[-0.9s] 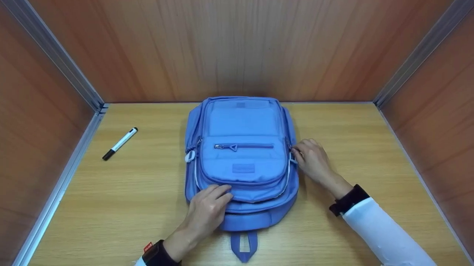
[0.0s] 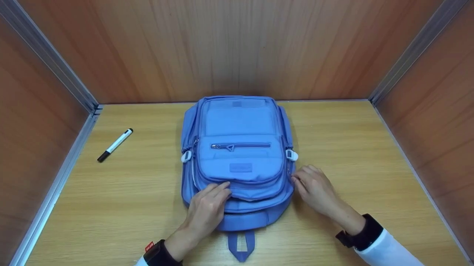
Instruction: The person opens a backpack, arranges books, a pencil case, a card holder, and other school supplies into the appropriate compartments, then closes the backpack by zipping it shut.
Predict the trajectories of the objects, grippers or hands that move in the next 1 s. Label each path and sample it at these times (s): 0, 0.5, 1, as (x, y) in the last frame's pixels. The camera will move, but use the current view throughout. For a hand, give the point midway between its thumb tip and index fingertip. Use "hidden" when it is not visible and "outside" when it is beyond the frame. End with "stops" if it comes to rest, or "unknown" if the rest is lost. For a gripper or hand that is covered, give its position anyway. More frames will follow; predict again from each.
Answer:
right hand: (289, 178) (280, 197) unknown

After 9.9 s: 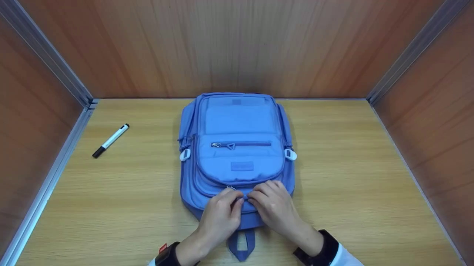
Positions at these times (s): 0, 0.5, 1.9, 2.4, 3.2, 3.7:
left hand: (241, 200) (253, 201) (220, 181) stops
right hand: (246, 197) (249, 196) (251, 197) (272, 187) (291, 158) unknown

